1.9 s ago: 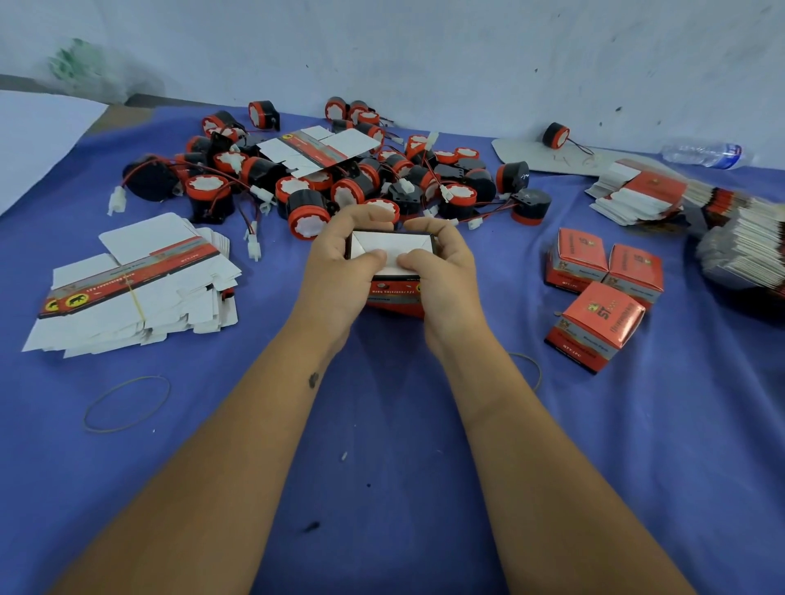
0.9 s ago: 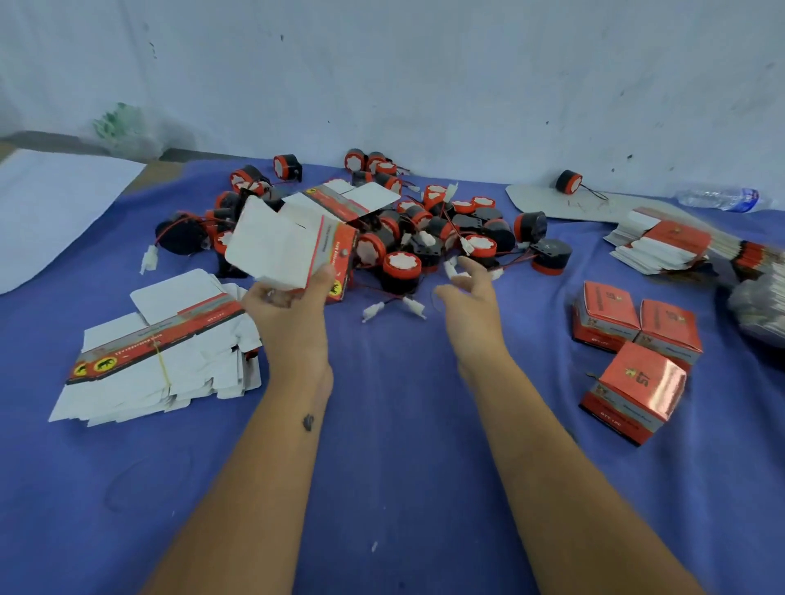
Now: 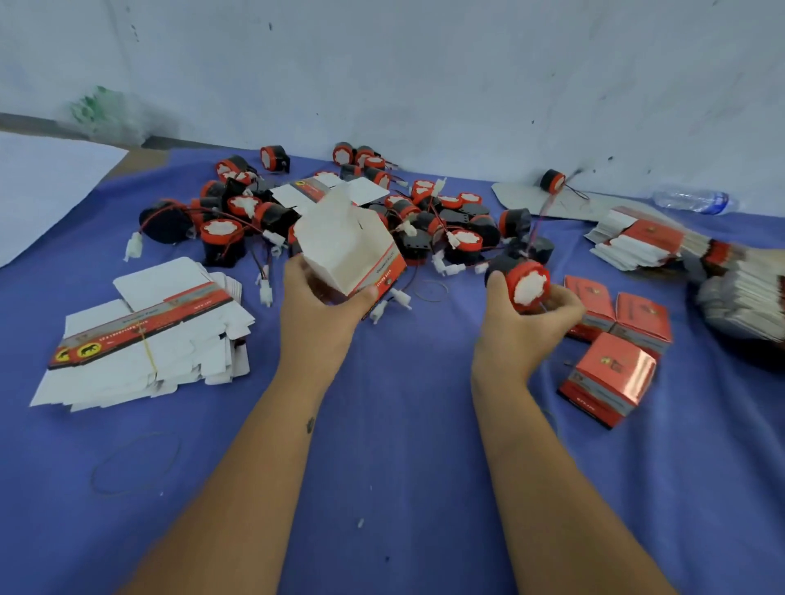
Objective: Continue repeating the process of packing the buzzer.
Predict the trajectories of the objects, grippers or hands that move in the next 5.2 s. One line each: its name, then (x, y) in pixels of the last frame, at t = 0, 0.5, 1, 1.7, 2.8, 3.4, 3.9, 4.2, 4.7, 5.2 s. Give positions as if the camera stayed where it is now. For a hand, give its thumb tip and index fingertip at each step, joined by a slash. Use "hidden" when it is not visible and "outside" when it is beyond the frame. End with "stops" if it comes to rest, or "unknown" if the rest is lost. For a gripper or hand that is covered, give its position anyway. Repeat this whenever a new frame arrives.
red and white cardboard box: (351, 249) (397, 294) (386, 284) (404, 306) (406, 296) (403, 303) (401, 297) (396, 295) stops
red and black wired buzzer: (521, 282) (516, 280) (401, 287) (396, 316) (396, 337) (401, 313) (411, 310) (401, 311) (393, 311) (395, 314)
left hand: (374, 283)/(332, 254) (417, 324)/(376, 278) (405, 330)/(384, 286) (414, 340)/(393, 286) (391, 339)/(407, 308) (411, 336)/(391, 286) (418, 335)/(391, 291) (413, 330)/(386, 293) (408, 334)/(383, 290) (413, 330)/(382, 279)
right hand: (500, 273)/(545, 285) (484, 276)/(557, 236) (395, 306)/(405, 266) (448, 282)/(438, 294) (384, 328)/(379, 327) (478, 281)/(470, 283) (408, 292)/(420, 297) (418, 290)/(417, 297) (403, 285)/(414, 298) (416, 287)/(425, 319)

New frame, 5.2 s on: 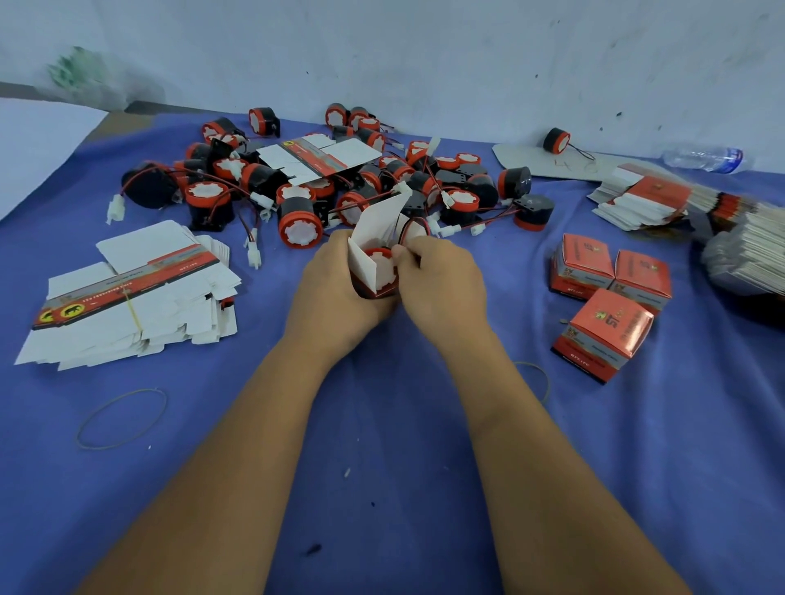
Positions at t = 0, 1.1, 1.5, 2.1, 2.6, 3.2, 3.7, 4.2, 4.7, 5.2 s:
red and white cardboard box: (379, 252) (387, 273) (383, 272) (384, 273) (386, 274) (385, 281) (378, 288) stops
left hand: (403, 289)/(370, 237) (378, 264)/(375, 231) (379, 265)/(375, 228) (356, 226)/(385, 219) (380, 264)/(372, 220) (370, 254)/(376, 234) (360, 268)/(368, 250) (364, 296)/(373, 254) (365, 274)/(369, 243) (360, 273)/(382, 246)
right hand: (405, 245)/(415, 276) (419, 230)/(400, 229) (414, 253)/(408, 221) (396, 266)/(382, 236) (401, 262)/(414, 236) (404, 271)/(399, 248) (400, 271)/(392, 261) (384, 294)/(385, 254) (390, 268)/(385, 251) (391, 270)/(391, 250)

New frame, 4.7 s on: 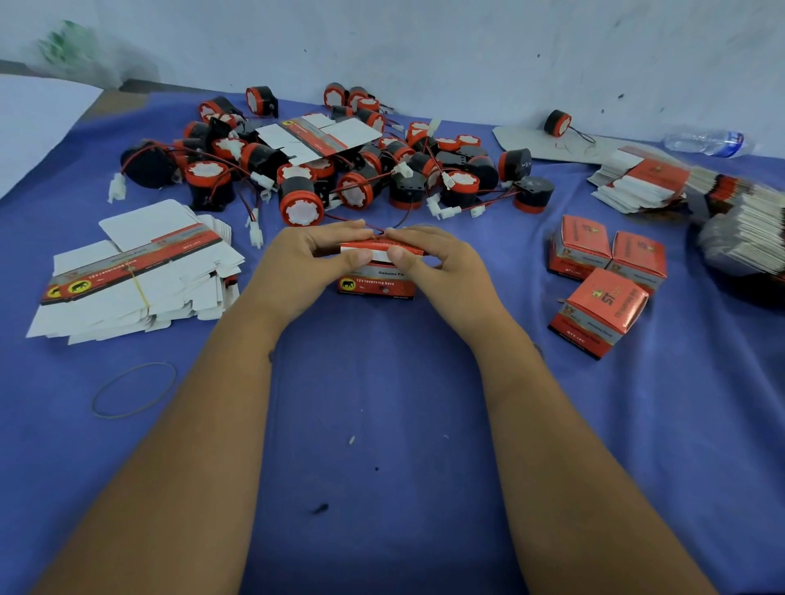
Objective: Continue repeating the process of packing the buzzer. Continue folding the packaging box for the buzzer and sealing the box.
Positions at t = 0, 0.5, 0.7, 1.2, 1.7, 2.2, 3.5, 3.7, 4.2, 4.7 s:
red and white cardboard box: (378, 267) (378, 263) (384, 259) (387, 252) (384, 251) (578, 269) stops
banded stack of flat cartons: (140, 280) (140, 280) (140, 280) (140, 280) (140, 280) (140, 280) (215, 273) (242, 275) (292, 287) (354, 261)
red and white cardboard box: hidden hidden hidden hidden hidden hidden (219, 255) (240, 260) (324, 254) (370, 223)
left hand: (367, 252)/(370, 222) (362, 251)/(384, 225) (366, 254)/(384, 224) (369, 259)/(383, 241) (374, 255)/(380, 253) (328, 214)/(335, 195) (309, 255)/(325, 224) (341, 229)/(349, 204) (295, 207)/(318, 191) (373, 250)/(319, 204)
right hand: (391, 247)/(387, 230) (393, 248)/(392, 229) (389, 263)/(389, 233) (406, 263)/(403, 254) (396, 257)/(404, 265) (429, 252)/(435, 213) (364, 254)/(359, 242) (386, 231)/(362, 243) (363, 269)/(351, 252) (430, 240)/(428, 234)

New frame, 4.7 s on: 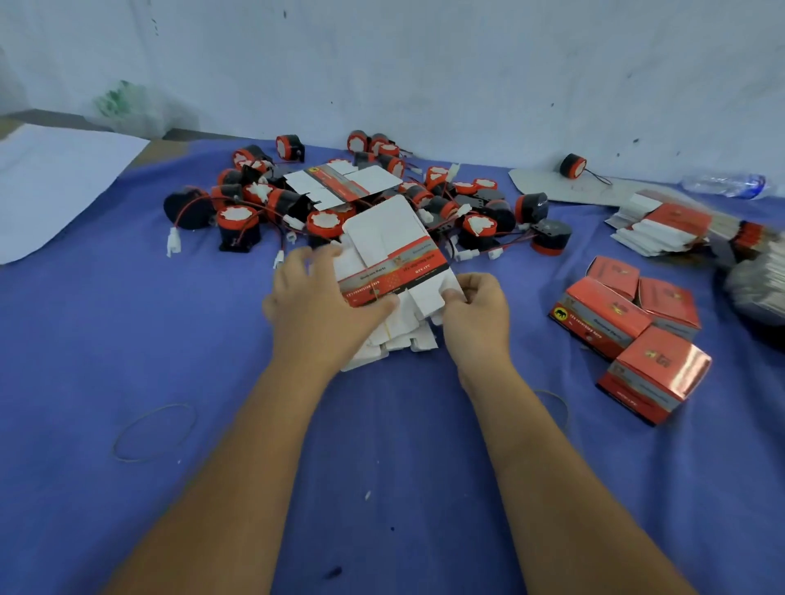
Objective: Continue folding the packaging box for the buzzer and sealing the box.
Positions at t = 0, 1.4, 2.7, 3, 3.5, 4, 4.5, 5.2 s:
banded stack of flat cartons: (374, 307) (349, 312) (219, 320) stops
red and white cardboard box: (390, 267) (485, 238) (421, 260) (412, 250) (404, 276) (403, 287) (402, 290) (414, 290)
left hand: (392, 294)/(341, 249) (404, 307)/(420, 294) (427, 299)/(387, 216) (392, 251)/(375, 225) (360, 239)/(382, 212) (359, 241)/(376, 215) (355, 232)/(393, 219) (377, 259)/(394, 225)
right hand: (449, 285)/(447, 279) (519, 280)/(518, 275) (465, 252)/(440, 248) (462, 246)/(429, 248) (427, 251)/(412, 245) (415, 260)/(409, 259) (411, 261)/(412, 261) (462, 236)/(432, 222)

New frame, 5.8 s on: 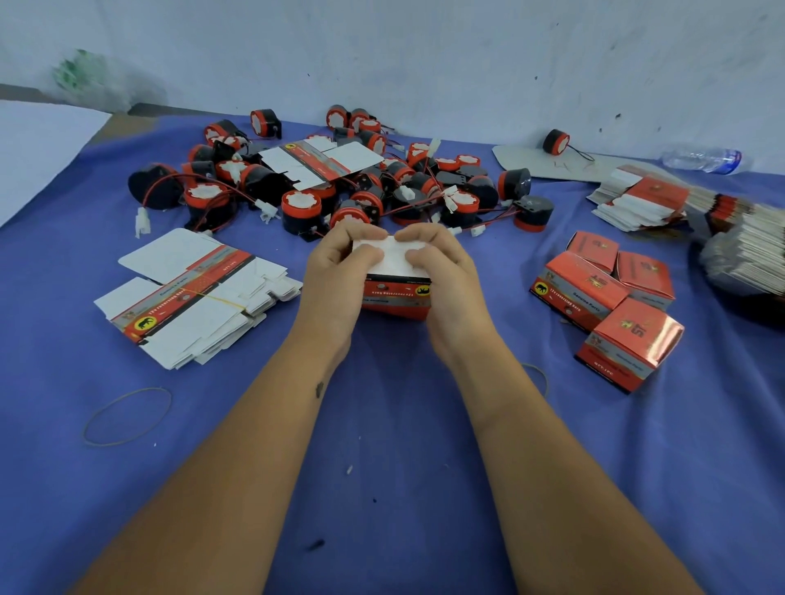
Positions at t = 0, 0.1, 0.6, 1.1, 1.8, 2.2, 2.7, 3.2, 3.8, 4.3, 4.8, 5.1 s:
red and white cardboard box: (394, 277) (392, 276) (394, 266) (397, 263) (249, 199) (238, 201) (368, 249) (365, 244) (396, 291) (384, 288) (379, 273) (381, 274)
red and black wired buzzer: (350, 217) (350, 217) (350, 217) (350, 217) (345, 216) (379, 199) (383, 234) (368, 252) (378, 291) (379, 287) (371, 276) (370, 277)
left hand: (379, 254)/(387, 238) (376, 258)/(381, 223) (360, 218)/(390, 220) (370, 219)/(348, 177) (302, 213)/(248, 218) (291, 217)/(241, 220) (385, 299)/(360, 261) (367, 294)/(355, 257) (390, 323)/(389, 261) (392, 316)/(392, 259) (387, 302)/(375, 245) (388, 306)/(378, 249)
right hand: (406, 256)/(398, 237) (404, 259)/(405, 225) (440, 233)/(413, 246) (428, 227)/(400, 226) (355, 229)/(369, 181) (375, 214)/(406, 199) (371, 252)/(391, 208) (361, 269)/(362, 240) (474, 231)/(456, 234) (416, 241)/(401, 227) (393, 236)/(387, 247) (394, 245)/(396, 219)

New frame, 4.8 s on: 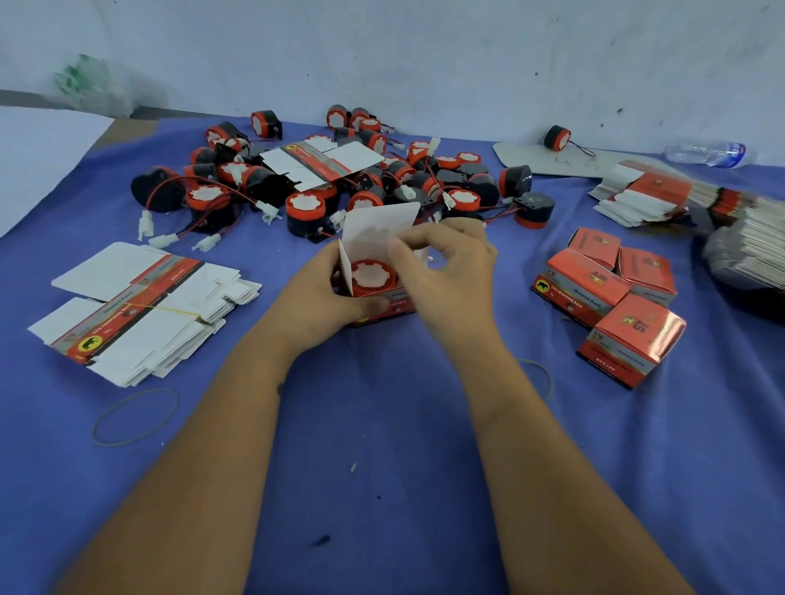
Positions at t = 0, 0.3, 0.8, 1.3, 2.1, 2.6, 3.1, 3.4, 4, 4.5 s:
left hand: (388, 301)/(377, 245) (390, 305)/(380, 249) (392, 307)/(387, 251) (389, 312)/(384, 255) (380, 301)/(371, 241) (351, 245)/(383, 237) (367, 254)/(386, 246) (369, 262)/(371, 239) (377, 292)/(371, 263) (374, 268)/(371, 249)
right hand: (394, 236)/(387, 247) (395, 245)/(396, 219) (400, 255)/(389, 247) (393, 258)/(388, 245) (410, 255)/(403, 255) (411, 270)/(398, 274) (407, 260)/(424, 220) (422, 268)/(404, 248) (400, 292)/(396, 256) (403, 269)/(397, 251)

